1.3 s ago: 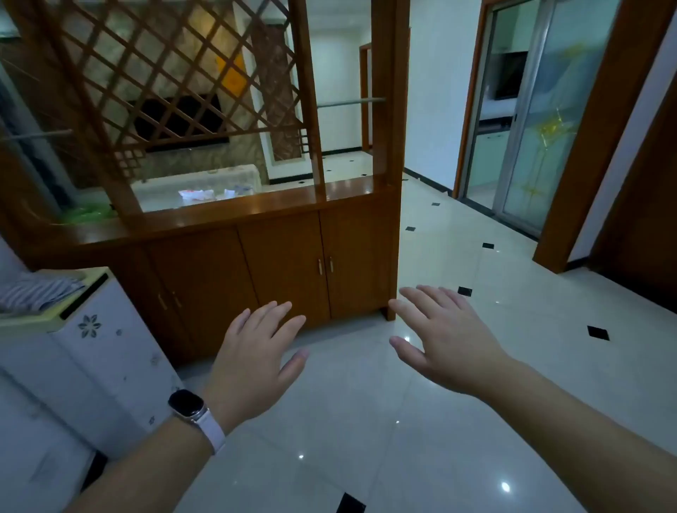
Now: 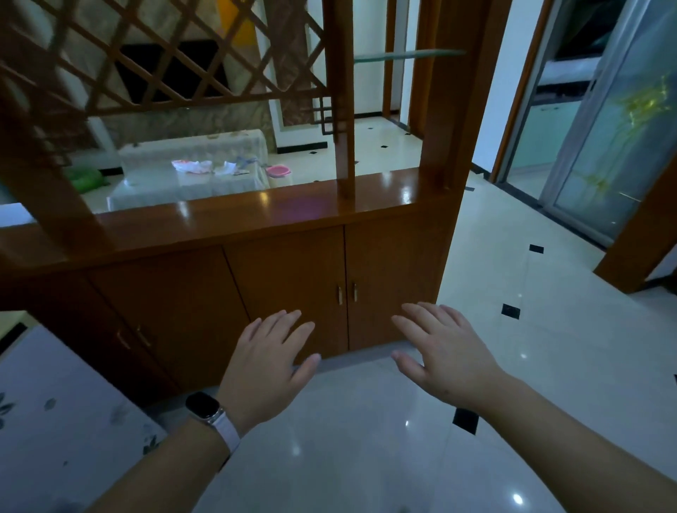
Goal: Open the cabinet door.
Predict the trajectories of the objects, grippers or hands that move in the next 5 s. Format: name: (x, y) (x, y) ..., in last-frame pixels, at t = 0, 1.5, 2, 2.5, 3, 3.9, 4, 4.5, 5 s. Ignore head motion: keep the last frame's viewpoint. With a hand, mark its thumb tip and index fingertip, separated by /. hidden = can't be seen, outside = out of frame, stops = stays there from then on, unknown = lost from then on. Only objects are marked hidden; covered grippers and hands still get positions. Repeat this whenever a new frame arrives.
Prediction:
left wooden cabinet door: (291, 292) (291, 292) (291, 292) (291, 298) (291, 294) (283, 314) (279, 315) (271, 328) (259, 335)
right wooden cabinet door: (394, 277) (394, 277) (394, 277) (404, 275) (407, 275) (423, 287) (424, 288) (437, 294) (442, 297)
left hand: (317, 353)/(309, 330) (342, 266)/(338, 265) (339, 291)/(338, 289) (341, 293)/(344, 292) (343, 294)/(345, 294) (341, 333)/(339, 334) (341, 338)/(338, 338) (335, 354)/(327, 354) (317, 363)/(307, 365)
right hand: (395, 351)/(398, 326) (365, 258)/(370, 257) (358, 278)/(360, 276) (354, 287)/(353, 290) (358, 293)/(357, 295) (383, 322)/(383, 320) (387, 326)/(389, 325) (394, 332)/(402, 331) (403, 332)/(409, 331)

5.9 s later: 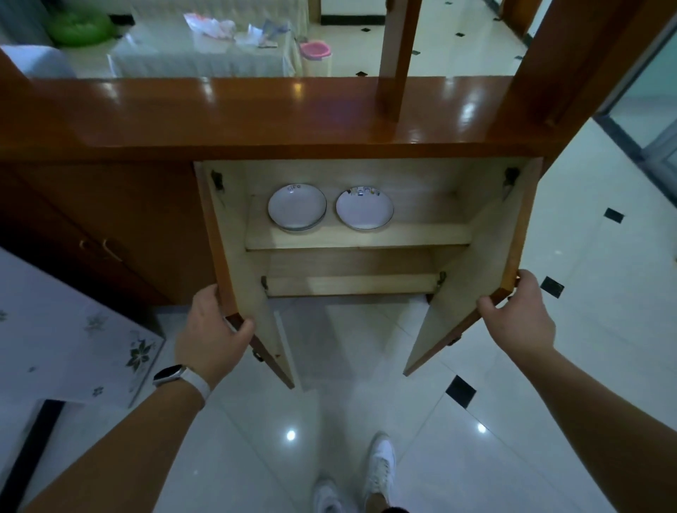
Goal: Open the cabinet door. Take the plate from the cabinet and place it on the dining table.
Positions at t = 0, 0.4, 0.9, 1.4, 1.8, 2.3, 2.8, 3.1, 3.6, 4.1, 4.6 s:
left wooden cabinet door: (240, 273) (226, 280) (190, 268) stops
right wooden cabinet door: (479, 270) (497, 277) (521, 274) stops
left hand: (254, 317)/(223, 289) (190, 323)/(175, 288) (220, 317)/(211, 291) (271, 276)/(262, 262) (306, 242)/(298, 231) (301, 232)/(294, 222) (290, 233)/(284, 228) (284, 227)/(275, 227) (274, 214)/(271, 220) (273, 208)/(269, 216) (284, 213)/(281, 221)
right hand: (483, 296)/(510, 279) (554, 311)/(576, 297) (488, 309)/(501, 286) (415, 273)/(423, 258) (386, 236)/(390, 224) (358, 216)/(359, 206) (327, 224)/(334, 219) (320, 222)/(328, 217) (316, 206)/(324, 206) (322, 209)/(326, 205) (337, 211)/(340, 207)

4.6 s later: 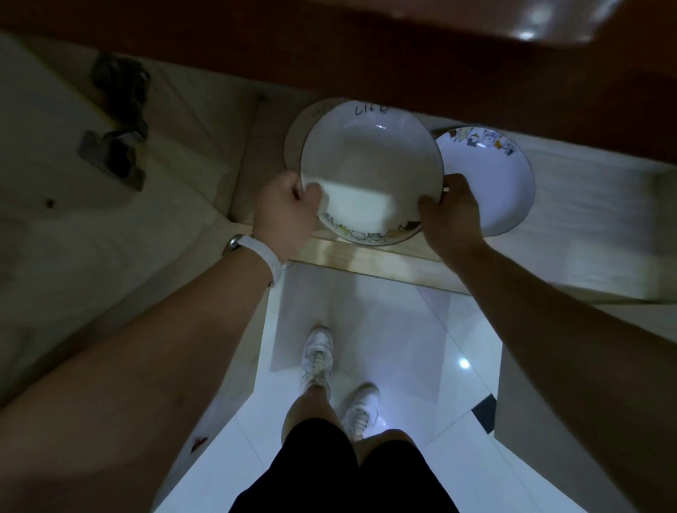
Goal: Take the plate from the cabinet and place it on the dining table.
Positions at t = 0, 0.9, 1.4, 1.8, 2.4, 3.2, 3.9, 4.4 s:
white plate with "Life" lettering and cartoon cats: (371, 172) outside hidden hidden hidden hidden hidden hidden
left hand: (314, 184)/(304, 205) (585, 409)/(552, 428) outside unknown
right hand: (427, 198)/(434, 187) outside unknown

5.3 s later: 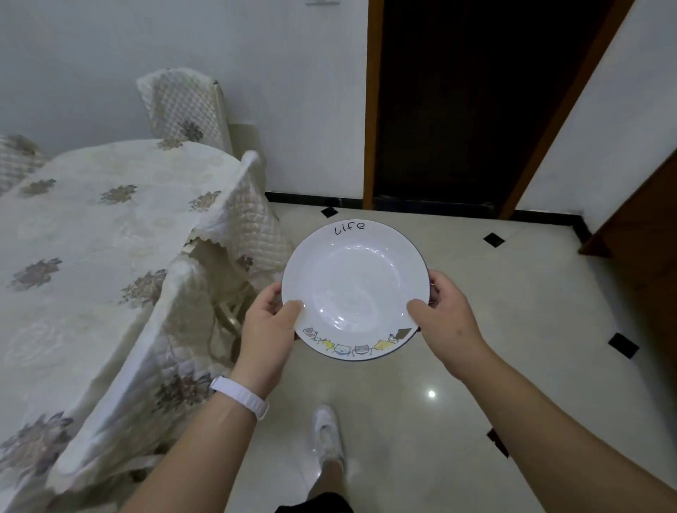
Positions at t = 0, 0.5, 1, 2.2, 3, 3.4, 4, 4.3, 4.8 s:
white plate with "Life" lettering and cartoon cats: (355, 289) (325, 178) (304, 145) (284, 71) (219, 65) (199, 60) (170, 74) (150, 88) (128, 112)
left hand: (297, 303)/(303, 285) (283, 190)/(287, 178) (269, 155)/(271, 145) (265, 77)/(265, 70) (203, 76)/(199, 66) (190, 70)/(184, 65) (166, 85)/(157, 80) (147, 100)/(138, 97) (126, 125)/(116, 124)
right hand: (415, 306)/(405, 277) (365, 188)/(361, 163) (338, 151)/(333, 136) (308, 73)/(303, 63) (239, 63)/(231, 60) (217, 59)/(205, 54) (185, 72)/(172, 66) (164, 83)/(149, 81) (142, 104)/(129, 104)

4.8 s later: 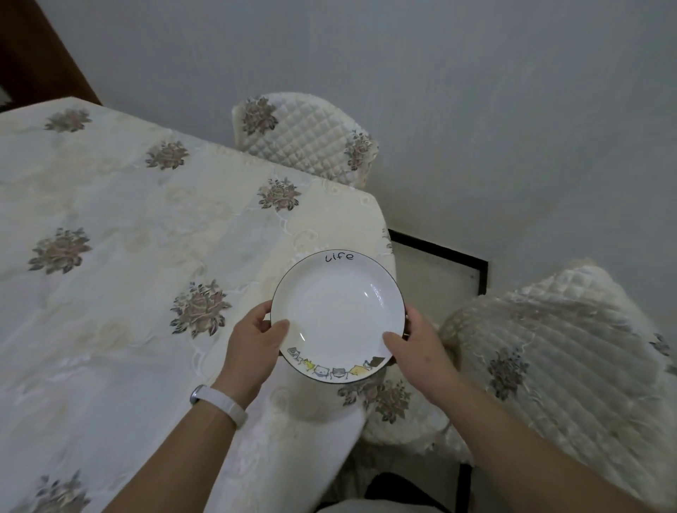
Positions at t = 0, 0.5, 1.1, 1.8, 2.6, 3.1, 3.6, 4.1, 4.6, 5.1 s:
white plate with "Life" lettering and cartoon cats: (338, 316) (299, 308) (298, 317) (297, 318) (297, 318) hidden hidden hidden hidden hidden
left hand: (283, 323)/(288, 301) (255, 324)/(255, 309) (259, 339)/(261, 323) (222, 331)/(215, 321) outside unknown
right hand: (388, 337)/(382, 308) (343, 316)/(338, 297) (339, 318)/(333, 301) (324, 285)/(319, 269) outside unknown

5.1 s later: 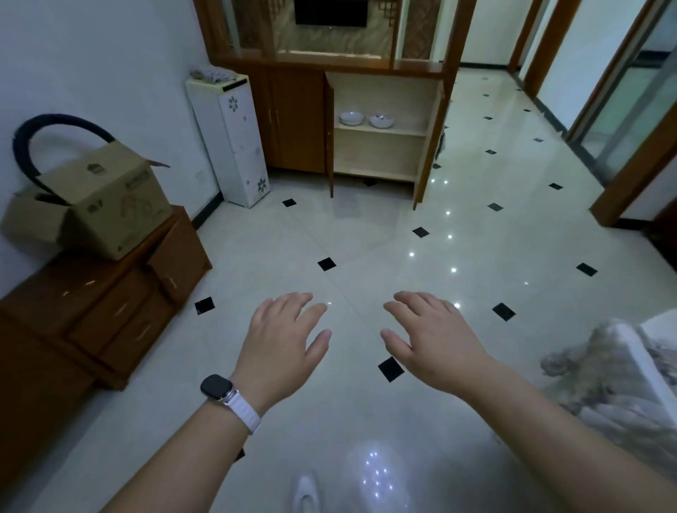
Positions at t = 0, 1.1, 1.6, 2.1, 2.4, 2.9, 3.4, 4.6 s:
left hand: (323, 331)/(318, 313) (308, 168)/(308, 164) (327, 129)/(326, 127) (321, 99)/(322, 100) (322, 91)/(324, 92) (342, 87)/(343, 89) (372, 75)/(372, 76) (370, 75)/(370, 77)
right hand: (387, 332)/(389, 312) (343, 168)/(347, 169) (351, 131)/(355, 134) (340, 98)/(345, 101) (339, 90)/(346, 94) (358, 87)/(362, 90) (391, 74)/(393, 79) (386, 71)/(389, 75)

